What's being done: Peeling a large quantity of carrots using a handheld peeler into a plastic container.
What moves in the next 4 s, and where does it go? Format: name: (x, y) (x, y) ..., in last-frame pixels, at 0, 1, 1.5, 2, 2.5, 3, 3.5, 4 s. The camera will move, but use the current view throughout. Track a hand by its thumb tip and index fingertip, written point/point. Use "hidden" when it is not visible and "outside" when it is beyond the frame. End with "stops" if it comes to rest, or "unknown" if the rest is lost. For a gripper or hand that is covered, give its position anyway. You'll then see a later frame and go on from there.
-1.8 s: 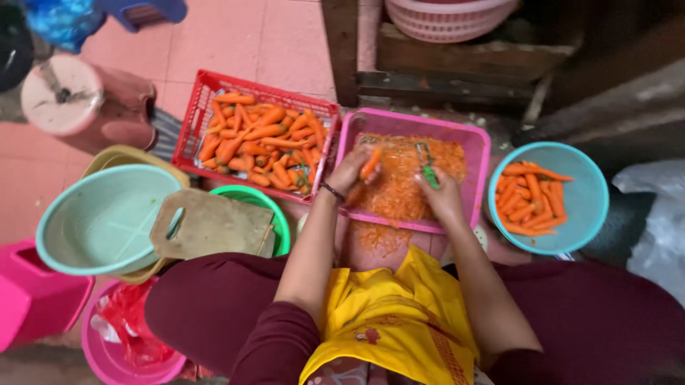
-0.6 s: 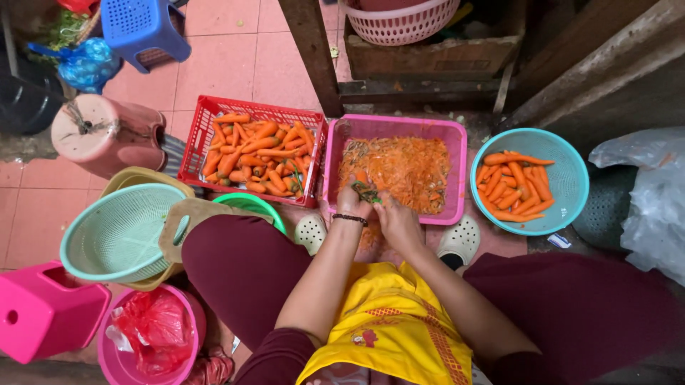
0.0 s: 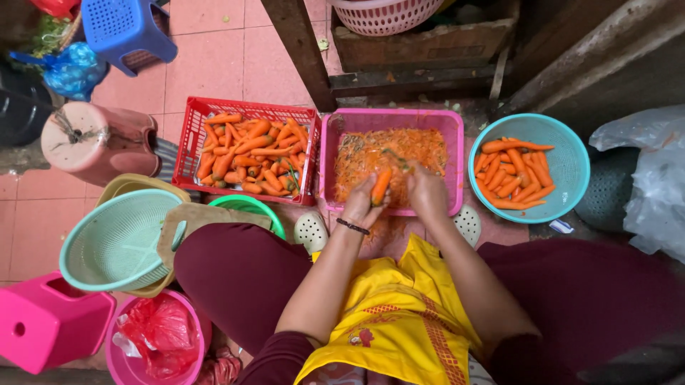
green-handled peeler: (399, 163) (374, 177) (372, 180) (369, 184) (367, 191) (366, 195) (368, 194) (373, 187)
thick carrot: (381, 186) (368, 183) (367, 177) (366, 179) (362, 175) (358, 178) stops
left hand: (376, 174)/(383, 176) (363, 167)/(367, 168) (358, 162)/(365, 162) (355, 164)/(362, 161) (357, 162)/(366, 163) (351, 166)/(354, 166) (350, 166)/(355, 157) (344, 166)/(346, 158)
right hand: (407, 177)/(406, 167) (382, 189)/(383, 183) (378, 192)/(381, 187) (377, 198)/(382, 195) (373, 202)/(377, 193) (378, 207)/(378, 198) (376, 207)/(378, 203) (382, 197)/(381, 186)

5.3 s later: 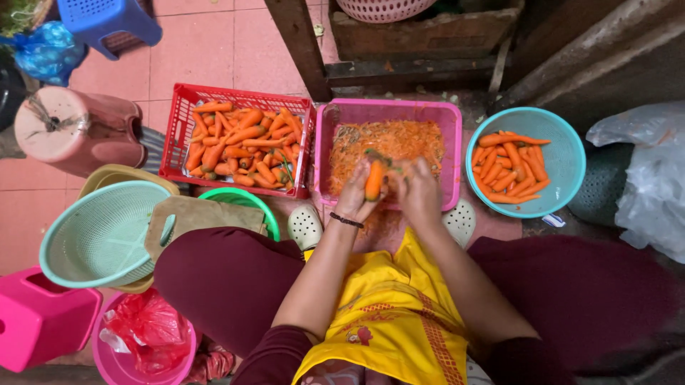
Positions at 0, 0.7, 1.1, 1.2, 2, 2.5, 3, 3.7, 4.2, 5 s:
green-handled peeler: (386, 163) (400, 178) (407, 166) (382, 190) (404, 163) (405, 168) (396, 174) (403, 167) (407, 164) (367, 184)
thick carrot: (375, 180) (366, 175) (373, 178) (359, 172) (380, 186) (377, 186) (372, 185) (380, 179) (382, 181) (360, 168)
left hand: (369, 164)/(371, 160) (358, 162)/(363, 155) (368, 163)/(371, 158) (349, 158)/(354, 152) (377, 170)/(382, 166) (373, 168)/(379, 164) (366, 165)/(368, 164) (372, 170)/(376, 172) (375, 170)/(380, 174) (354, 162)/(357, 152)
right hand: (390, 175)/(392, 165) (395, 181)/(396, 172) (407, 173)/(410, 165) (381, 194)/(379, 185) (405, 173)/(406, 165) (407, 178)/(410, 171) (397, 183)/(398, 175) (403, 179)/(408, 174) (410, 176)/(411, 171) (380, 200)/(379, 190)

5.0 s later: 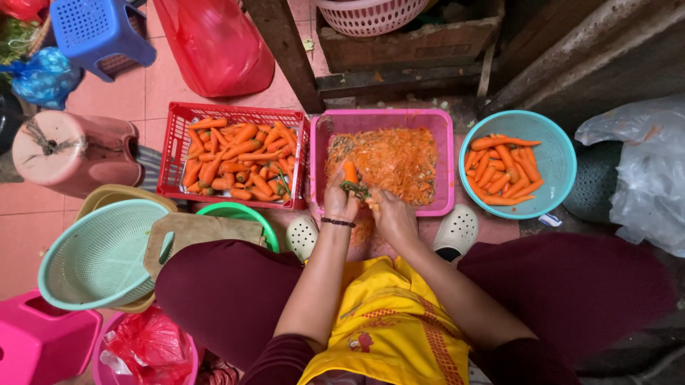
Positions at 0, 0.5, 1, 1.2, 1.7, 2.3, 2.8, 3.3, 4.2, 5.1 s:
green-handled peeler: (359, 190) (361, 189) (385, 175) (375, 180) (389, 176) (375, 198) (377, 199) (369, 203) (375, 197) (366, 201)
thick carrot: (351, 175) (354, 173) (362, 175) (362, 170) (375, 186) (357, 187) stops
left hand: (345, 170)/(348, 160) (350, 167)/(353, 155) (354, 162)/(358, 151) (354, 164)/(358, 151) (372, 173)/(375, 161) (347, 178)/(354, 168) (348, 174)/(353, 165) (347, 172)/(356, 167) (344, 173)/(358, 172) (346, 178)/(355, 167)
right hand: (372, 205)/(371, 196) (372, 203)/(374, 196) (388, 186)/(388, 177) (378, 190)/(382, 182) (387, 182)/(393, 176) (377, 204)/(377, 197) (377, 202)/(377, 196) (372, 208)/(373, 201) (375, 204)/(378, 198) (372, 208)/(375, 201)

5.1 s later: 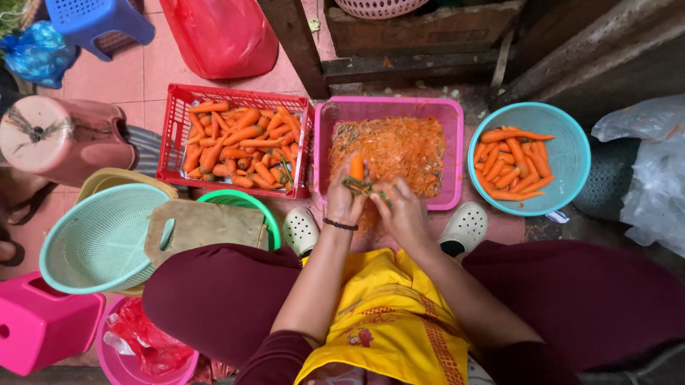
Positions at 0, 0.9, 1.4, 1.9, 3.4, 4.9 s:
green-handled peeler: (367, 189) (366, 191) (371, 189) (382, 187) (399, 177) (384, 190)
left hand: (347, 164)/(357, 153) (341, 162)/(353, 154) (346, 163)/(357, 157) (350, 164)/(358, 159) (355, 179)/(349, 171) (280, 137)/(282, 133)
right hand: (372, 197)/(376, 190) (370, 199)/(371, 190) (374, 199)/(373, 190) (377, 190)/(380, 186) (403, 198)/(411, 182) (387, 201)/(395, 196)

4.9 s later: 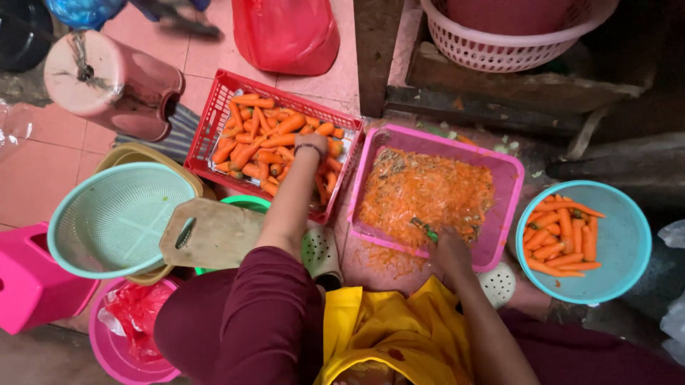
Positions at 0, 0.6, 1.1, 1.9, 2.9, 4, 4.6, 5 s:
green-handled peeler: (427, 230) (422, 234) (423, 233) (420, 241) (421, 241) (442, 229) (445, 214) (450, 210)
small bunch of carrots: hidden hidden hidden hidden (336, 160) (374, 173) (429, 240) (440, 240)
left hand: (322, 140)/(325, 135) (328, 149)/(326, 137) (313, 152)/(295, 124) (344, 147)/(337, 141) (337, 157)/(339, 156) (377, 167)/(374, 162) (437, 232)/(425, 211) (416, 190)/(416, 184)
right hand: (429, 243)/(437, 238) (425, 246)/(435, 238) (424, 246)/(432, 239) (423, 250)/(430, 242) (425, 255)/(432, 245) (444, 244)/(452, 236) (433, 222)/(437, 216) (446, 214)/(440, 213)

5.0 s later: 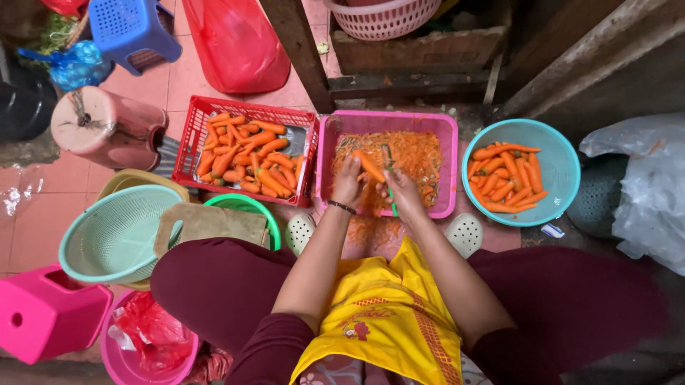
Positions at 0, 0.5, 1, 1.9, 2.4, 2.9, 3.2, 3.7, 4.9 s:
green-handled peeler: (390, 168) (397, 163) (362, 184) (364, 186) (375, 184) (394, 173) (363, 188) (363, 191) (467, 160)
slim tapered carrot: (369, 166) (375, 186) (350, 167) (357, 170) (356, 177) (366, 177) (350, 170) (347, 172) hidden
small bunch of carrots: (390, 199) (399, 192) (409, 185) (409, 185) (409, 185) (409, 185) (409, 185) (409, 185) hidden
left hand: (360, 160)/(360, 156) (373, 196)/(371, 191) (344, 169)/(354, 173) (354, 174)/(358, 178) (352, 174)/(359, 177) (358, 169)/(365, 173) (344, 168)/(348, 170) (343, 168)/(347, 170) (435, 190)/(433, 196)
right hand: (385, 171)/(383, 173) (385, 171)/(388, 175) (368, 194)/(370, 191) (372, 193)/(376, 189) (380, 192)/(380, 185) (389, 179)/(392, 174) (367, 196)/(370, 189) (365, 196)/(368, 190) (461, 162)/(468, 156)

